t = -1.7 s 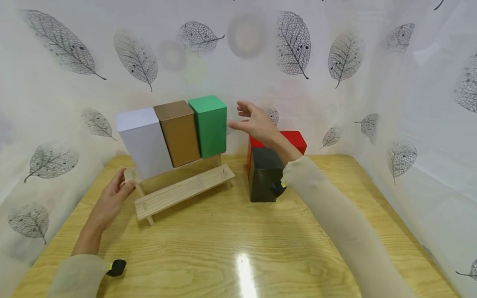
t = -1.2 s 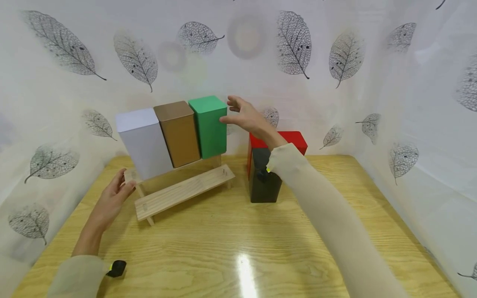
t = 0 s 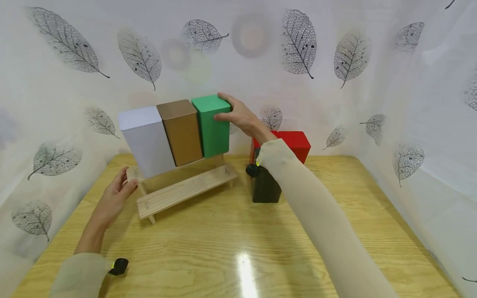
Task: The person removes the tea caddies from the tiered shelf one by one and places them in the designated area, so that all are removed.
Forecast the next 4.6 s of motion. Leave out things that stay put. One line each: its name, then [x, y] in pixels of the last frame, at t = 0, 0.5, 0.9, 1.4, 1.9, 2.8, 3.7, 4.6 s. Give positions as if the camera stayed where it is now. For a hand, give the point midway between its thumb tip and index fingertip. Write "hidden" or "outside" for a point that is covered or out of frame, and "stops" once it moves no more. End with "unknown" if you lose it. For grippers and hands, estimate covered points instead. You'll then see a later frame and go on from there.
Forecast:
green tea caddy: [212, 126] [213, 126] [214, 126] [214, 127] [219, 128] [229, 148] [260, 184] [294, 200]
right hand: [215, 104] [216, 106] [219, 107] [219, 108] [223, 110] [239, 129] [274, 168] [310, 186]

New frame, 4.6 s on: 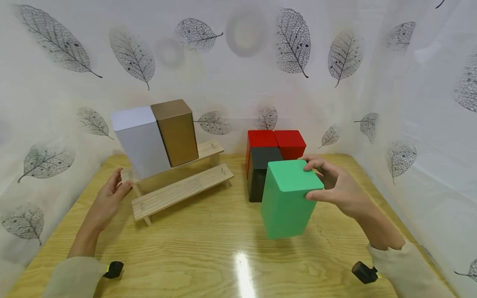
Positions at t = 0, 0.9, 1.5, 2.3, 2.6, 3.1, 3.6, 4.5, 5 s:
green tea caddy: [290, 199] [313, 189] [307, 176] [296, 175] [295, 174] [295, 173] [295, 172] [295, 171] [299, 171]
right hand: [305, 185] [330, 176] [321, 168] [309, 167] [307, 167] [306, 163] [306, 161] [306, 160] [314, 145]

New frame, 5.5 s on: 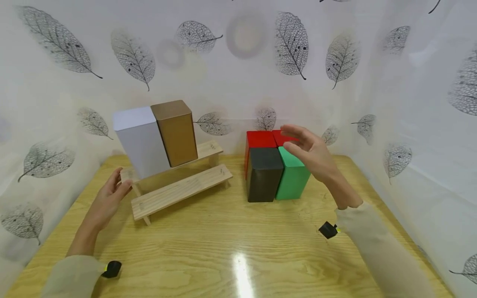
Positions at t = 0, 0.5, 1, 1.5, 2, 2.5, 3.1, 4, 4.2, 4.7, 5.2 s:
gold-brown tea caddy: [175, 133] [175, 133] [175, 133] [175, 133] [175, 133] [176, 132] [176, 132] [179, 136] [179, 136] [187, 138] [198, 153]
right hand: [284, 136] [246, 132] [216, 122] [196, 113] [182, 109] [180, 110] [176, 111] [178, 115] [179, 116] [189, 116] [202, 127]

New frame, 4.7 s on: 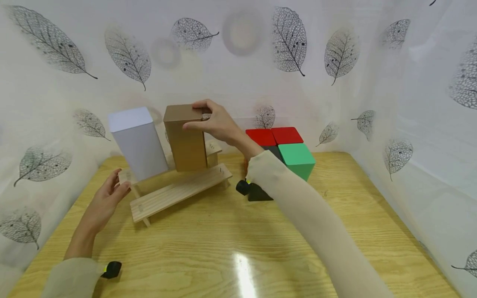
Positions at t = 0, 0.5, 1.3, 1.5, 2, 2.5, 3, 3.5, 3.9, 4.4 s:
gold-brown tea caddy: [186, 138] [197, 153] [234, 181] [244, 189] [268, 197] [289, 198] [286, 199] [275, 203] [273, 204] [273, 200]
right hand: [187, 116] [201, 127] [238, 157] [249, 164] [276, 173] [298, 176] [294, 183] [283, 191] stops

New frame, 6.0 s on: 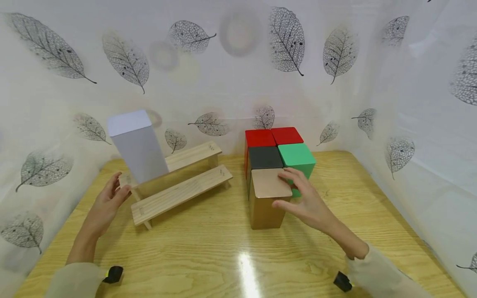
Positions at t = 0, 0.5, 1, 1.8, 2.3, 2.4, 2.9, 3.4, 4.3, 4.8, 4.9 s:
white tea caddy: [138, 146] [138, 146] [138, 146] [138, 146] [138, 146] [138, 146] [138, 146] [138, 147] [143, 149] [151, 155] [153, 156]
right hand: [276, 188] [275, 171] [244, 154] [196, 133] [170, 126] [167, 124] [150, 122] [140, 120] [143, 126] [151, 130] [153, 131]

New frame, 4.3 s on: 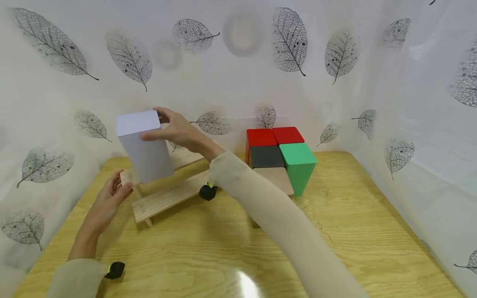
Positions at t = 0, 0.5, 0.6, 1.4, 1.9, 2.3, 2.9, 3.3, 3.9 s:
white tea caddy: [145, 147] [153, 153] [155, 154] [175, 170] [198, 182] [216, 200] [243, 217] [262, 225] [290, 235]
right hand: [146, 123] [153, 128] [156, 128] [179, 141] [203, 154] [221, 172] [252, 190] [272, 199] [302, 211]

